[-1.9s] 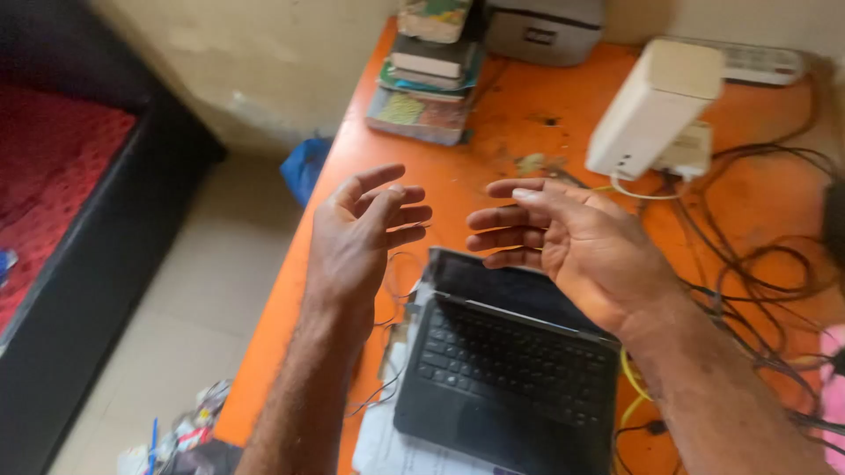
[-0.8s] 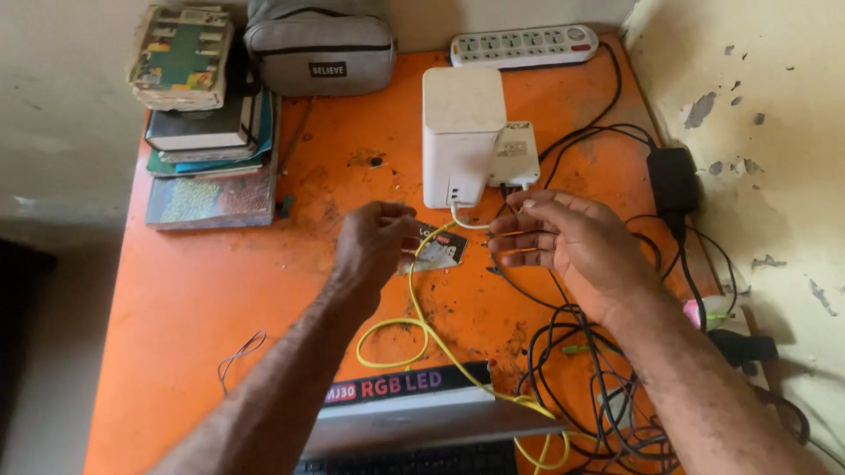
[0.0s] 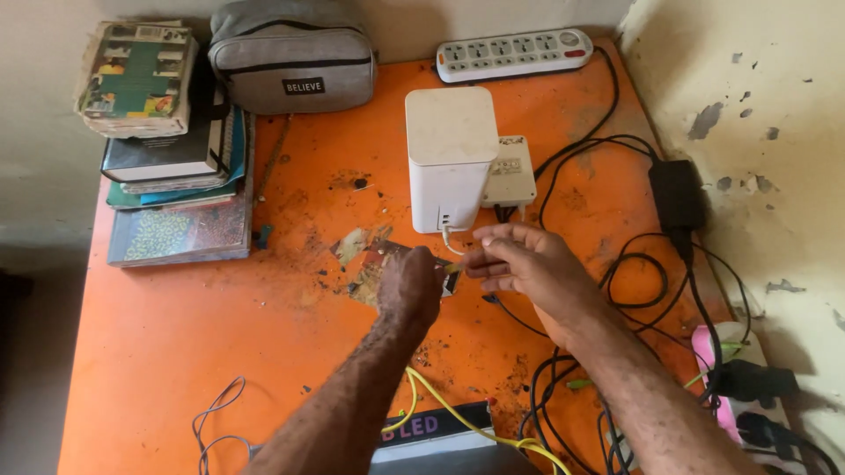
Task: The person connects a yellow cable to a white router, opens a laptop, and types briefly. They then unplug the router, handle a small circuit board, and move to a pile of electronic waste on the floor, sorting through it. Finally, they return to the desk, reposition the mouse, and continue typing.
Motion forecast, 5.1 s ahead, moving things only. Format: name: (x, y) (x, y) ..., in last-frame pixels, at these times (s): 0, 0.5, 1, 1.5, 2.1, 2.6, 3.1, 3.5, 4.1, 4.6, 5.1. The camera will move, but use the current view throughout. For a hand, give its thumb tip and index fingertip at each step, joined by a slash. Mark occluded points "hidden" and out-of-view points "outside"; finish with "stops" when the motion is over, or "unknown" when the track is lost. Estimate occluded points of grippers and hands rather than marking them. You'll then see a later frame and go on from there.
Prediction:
yellow ethernet cable: (411, 372) (416, 376) (428, 372) (439, 366) (437, 364) (434, 367) (433, 367) (430, 368) (407, 351) stops
tall white router: (450, 158) (450, 158) (444, 162) (451, 160) (450, 159) (449, 161) (449, 161) (447, 163) (445, 164) (424, 181) (424, 181)
left hand: (442, 279)/(434, 276) (438, 255)/(436, 264) (442, 248)/(448, 270) (448, 242)/(454, 257) (453, 244)/(455, 254) (448, 234)/(449, 243) (460, 237)/(454, 246) (452, 243)/(449, 251) (430, 253)/(429, 248) (435, 300)/(430, 293) (455, 377)/(440, 356)
right hand: (484, 243)/(474, 237) (455, 197)/(490, 173) (468, 116)/(474, 148) (463, 121)/(472, 163) (456, 120)/(466, 164) (456, 126)/(470, 163) (457, 125)/(477, 157) (450, 123)/(475, 151) (448, 149)/(475, 170) (460, 285)/(479, 263) (497, 367)/(499, 336)

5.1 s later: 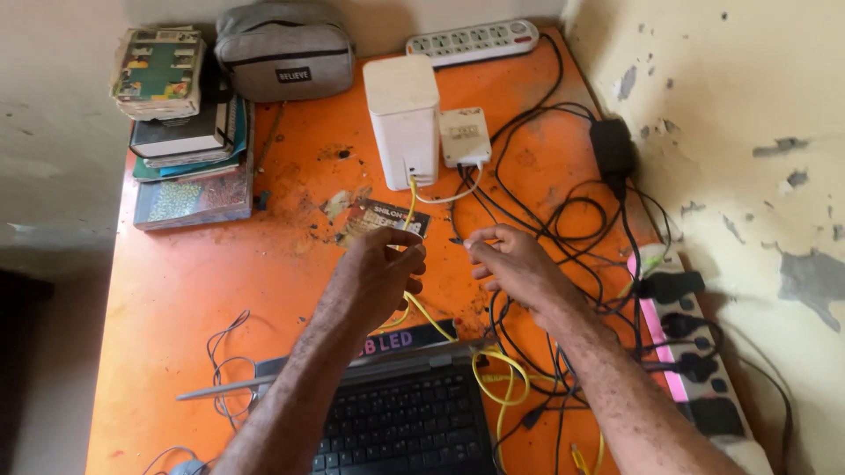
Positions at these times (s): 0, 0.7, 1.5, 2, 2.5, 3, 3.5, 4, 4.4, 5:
left hand: (428, 249)/(419, 249) (458, 279)/(455, 264) (429, 297)/(433, 280) (298, 332)/(301, 324) (216, 426)/(248, 437) outside/(247, 450) outside/(251, 447) outside/(256, 443) (271, 460)/(261, 431) (298, 460)/(306, 430)
right hand: (465, 251)/(471, 241) (496, 289)/(491, 280) (501, 306)/(495, 294) (494, 336)/(486, 328) (397, 410)/(397, 401) (344, 465)/(342, 462) (405, 444)/(413, 426) (415, 447)/(423, 441) (430, 449)/(434, 405) (475, 435)/(472, 418)

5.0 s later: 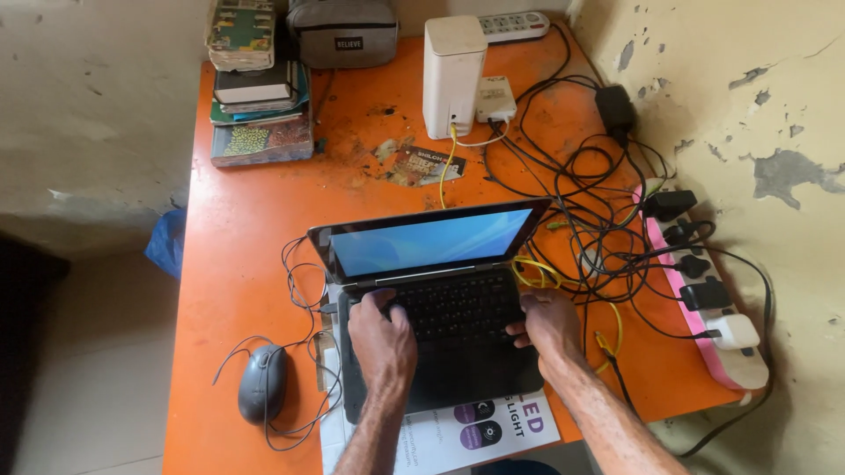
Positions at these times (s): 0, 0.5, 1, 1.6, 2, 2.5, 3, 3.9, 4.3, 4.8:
yellow ethernet cable: (442, 205) (442, 205) (442, 205) (432, 222) (433, 226) (435, 226) (440, 221) stops
left hand: (391, 310)/(391, 295) (418, 307)/(422, 291) (449, 304)/(453, 289) (467, 304)/(470, 290) (465, 299)/(462, 285) (464, 302)/(466, 286) (463, 301)/(466, 288) (458, 299)/(460, 287) stops

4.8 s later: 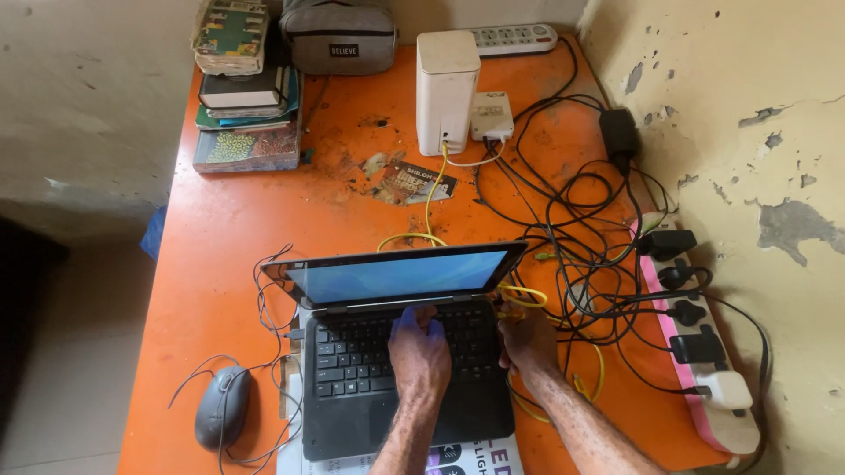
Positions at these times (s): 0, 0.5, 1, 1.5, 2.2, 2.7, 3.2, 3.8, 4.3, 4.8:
yellow ethernet cable: (430, 236) (439, 231) (439, 231) (439, 231) (439, 231) (439, 231) (439, 231) (451, 234) (463, 252) (462, 253)
tall white router: (446, 92) (446, 92) (446, 92) (446, 92) (446, 92) (446, 92) (446, 92) (454, 76) (450, 70) (454, 67)
left hand: (430, 322)/(435, 310) (431, 321)/(437, 308) (492, 300)/(495, 286) (564, 261)/(567, 252) (563, 153)/(554, 141) (462, 134)/(457, 128) (461, 120)/(458, 118) (450, 122)/(445, 134) (456, 124)/(449, 132) (462, 130)/(453, 137)
right hand: (506, 323)/(497, 332) (517, 317)/(504, 309) (521, 303)/(518, 309) (578, 254)/(567, 257) (570, 152)/(561, 157) (518, 117)/(523, 118) (490, 78)/(505, 89) (457, 24)/(477, 53) (456, 4)/(470, 44) outside/(474, 54)

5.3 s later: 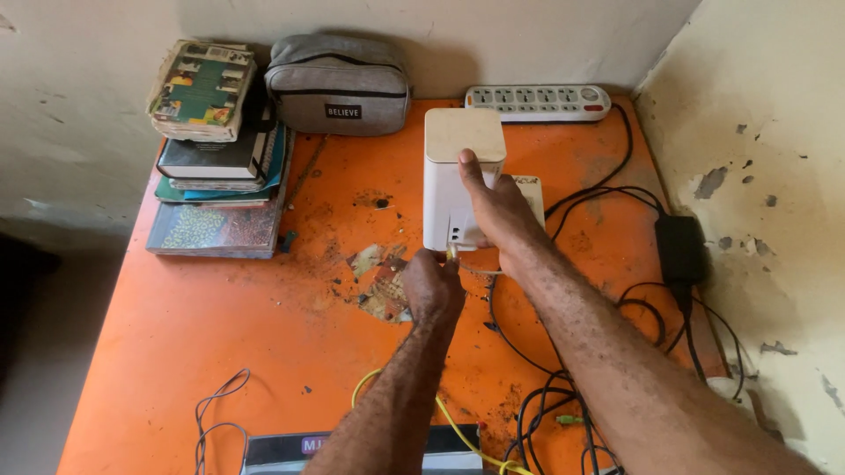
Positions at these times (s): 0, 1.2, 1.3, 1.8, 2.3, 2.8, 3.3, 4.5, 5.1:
yellow ethernet cable: (440, 401) (432, 390) (433, 391) (430, 383) (438, 391) (429, 380) (436, 384) stops
left hand: (457, 260)/(447, 261) (461, 244)/(451, 243) (461, 241)/(451, 239) (458, 242)/(449, 242) (459, 239)/(448, 240) (453, 237)/(452, 239) (441, 230)/(440, 233) (518, 231)/(510, 216) (528, 201)/(523, 211)
right hand: (461, 149)/(487, 189) (454, 155)/(486, 193) (460, 159)/(487, 194) (451, 163)/(469, 198) (457, 163)/(476, 197) (449, 167)/(468, 201) (467, 165)/(482, 201) (557, 209)/(546, 221) (558, 201)/(542, 212)

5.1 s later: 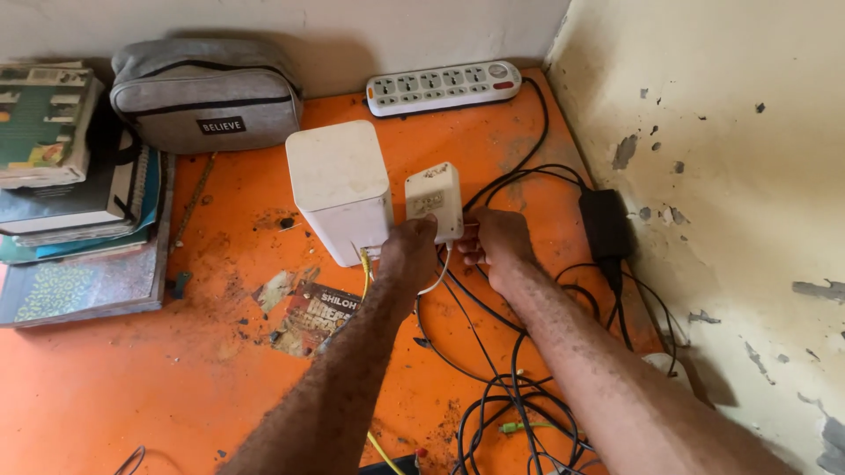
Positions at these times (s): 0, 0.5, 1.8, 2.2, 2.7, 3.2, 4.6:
small flat white box: (433, 203) (431, 202) (446, 207) (432, 227) stops
left hand: (438, 216)/(439, 226) (437, 216)/(440, 234) (447, 219)/(451, 238) (416, 241)/(417, 253) (320, 297)/(318, 285) (266, 342)/(267, 330) (180, 307)/(190, 289)
right hand: (475, 211)/(462, 223) (467, 213)/(457, 222) (476, 227)/(474, 231) (478, 246)/(477, 249) (451, 284)/(446, 281) (381, 326)/(382, 322) (150, 277)/(179, 272)

